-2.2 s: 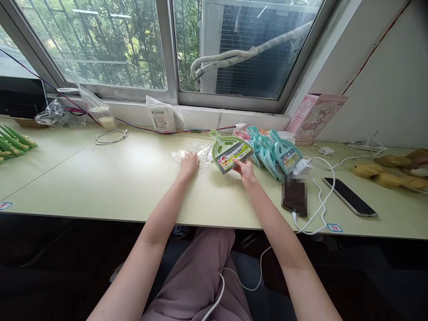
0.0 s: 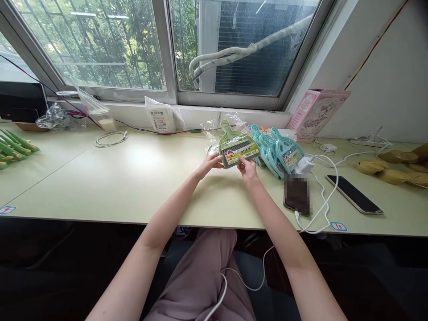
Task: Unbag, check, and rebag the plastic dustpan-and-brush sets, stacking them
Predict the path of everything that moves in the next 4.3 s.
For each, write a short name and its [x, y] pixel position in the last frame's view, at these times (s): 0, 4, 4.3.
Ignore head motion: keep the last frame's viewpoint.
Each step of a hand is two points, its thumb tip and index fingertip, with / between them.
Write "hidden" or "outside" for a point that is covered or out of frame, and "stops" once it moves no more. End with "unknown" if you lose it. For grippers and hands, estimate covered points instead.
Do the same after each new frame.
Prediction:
green plastic dustpan: [237, 146] [203, 175] [228, 149]
small green brush with grey bristles: [238, 149] [208, 176] [230, 151]
clear plastic bag: [224, 136] [196, 177] [222, 147]
right hand: [238, 156]/[242, 156] [217, 177]/[215, 174] [231, 157]/[234, 157]

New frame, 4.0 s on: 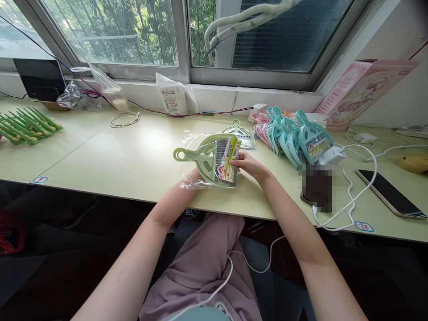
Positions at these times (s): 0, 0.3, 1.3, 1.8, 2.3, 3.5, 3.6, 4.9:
green plastic dustpan: [214, 160] [243, 133] [262, 129] [247, 129] [242, 132] [247, 136] stops
small green brush with grey bristles: [219, 160] [245, 135] [263, 132] [249, 133] [243, 135] [248, 140] stops
clear plastic bag: [206, 161] [236, 130] [260, 128] [244, 128] [238, 129] [246, 133] stops
right hand: [229, 163]/[226, 159] [245, 142]/[248, 142] [262, 137]/[267, 143] [247, 141]/[251, 142] [254, 138]/[248, 142] [264, 139]/[254, 145] [266, 138]/[255, 145] [251, 139]/[253, 142]

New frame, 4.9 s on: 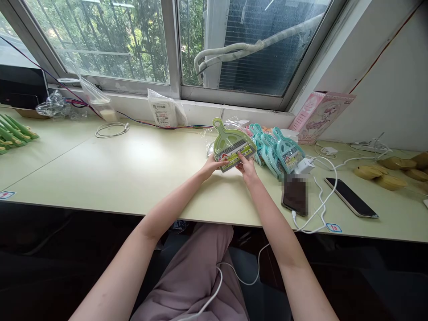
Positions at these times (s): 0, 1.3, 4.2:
green plastic dustpan: [232, 147] [231, 147] [218, 150]
small green brush with grey bristles: [233, 150] [232, 150] [220, 153]
clear plastic bag: [231, 145] [230, 145] [218, 150]
left hand: [230, 163]/[227, 154] [230, 160]/[226, 153] [229, 154]/[218, 163]
right hand: [237, 152]/[239, 155] [237, 153]/[238, 155] [223, 161]/[225, 159]

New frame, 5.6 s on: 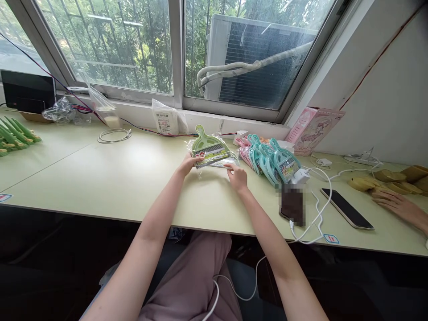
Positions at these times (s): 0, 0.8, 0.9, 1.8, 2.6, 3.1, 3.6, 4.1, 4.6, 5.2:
green plastic dustpan: [209, 149] [214, 155] [214, 155] [219, 158] [228, 155] [226, 152] [231, 153] [229, 154] [225, 160] [224, 162]
small green brush with grey bristles: [211, 151] [214, 158] [214, 158] [218, 160] [227, 157] [225, 155] [230, 157] [228, 158] [225, 162] [224, 164]
clear plastic bag: [209, 150] [214, 157] [214, 157] [219, 159] [227, 154] [225, 152] [229, 153] [227, 154] [225, 160] [224, 163]
left hand: [206, 159]/[204, 151] [206, 166]/[207, 160] [207, 166]/[208, 161] [212, 168]/[213, 161] [220, 168]/[218, 159] [212, 153]/[211, 159] [215, 157]/[215, 162] [217, 157]/[214, 161] [210, 161]/[209, 168] [182, 150]/[193, 157]
right hand: [227, 170]/[223, 166] [229, 163]/[227, 163] [229, 162]/[227, 163] [231, 162]/[232, 163] [241, 165]/[241, 164] [237, 164]/[235, 163] [233, 163]/[245, 158] [240, 162]/[242, 159] [241, 162]/[238, 165] [257, 167]/[255, 164]

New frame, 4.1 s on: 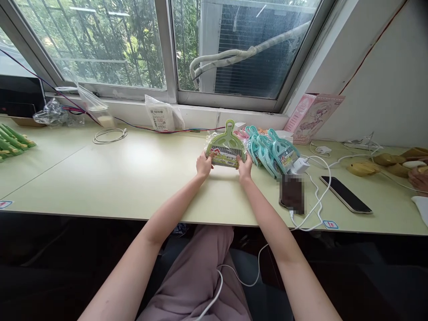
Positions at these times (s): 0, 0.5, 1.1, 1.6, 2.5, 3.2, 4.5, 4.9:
green plastic dustpan: [226, 148] [223, 154] [222, 156] [222, 156] [220, 150] [216, 151] [219, 156] [219, 158]
small green brush with grey bristles: [225, 152] [223, 156] [222, 158] [222, 158] [221, 155] [217, 154] [220, 158] [221, 160]
clear plastic bag: [225, 148] [223, 154] [222, 157] [222, 157] [220, 152] [216, 151] [218, 156] [217, 157]
left hand: [214, 151]/[212, 156] [208, 156]/[207, 163] [179, 146]/[190, 152] unknown
right hand: [238, 155]/[240, 151] [239, 155]/[236, 158] [255, 159]/[253, 156] [245, 162]/[243, 158] [239, 154]/[239, 147] [223, 163]/[218, 163] [227, 160]/[232, 162] [228, 160]/[233, 159]

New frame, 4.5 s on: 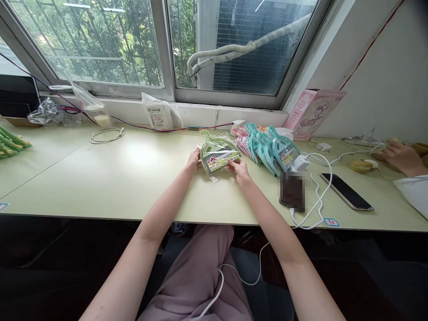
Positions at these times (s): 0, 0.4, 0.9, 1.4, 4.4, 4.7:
green plastic dustpan: [218, 154] [218, 156] [216, 164] [230, 150] [189, 171] [189, 172]
small green brush with grey bristles: [219, 157] [221, 159] [219, 166] [232, 154] [226, 181] [226, 179]
clear plastic bag: [217, 154] [216, 155] [209, 162] [176, 149] [147, 152] [147, 152]
left hand: [200, 144]/[204, 149] [187, 140]/[194, 141] [202, 150]/[202, 151] [161, 150]/[162, 147] [187, 161]/[180, 162] [185, 149]/[182, 155]
right hand: [226, 158]/[232, 160] [227, 158]/[232, 157] [224, 163]/[226, 155] [238, 155]/[243, 151] [227, 162]/[232, 169] [232, 156]/[232, 162]

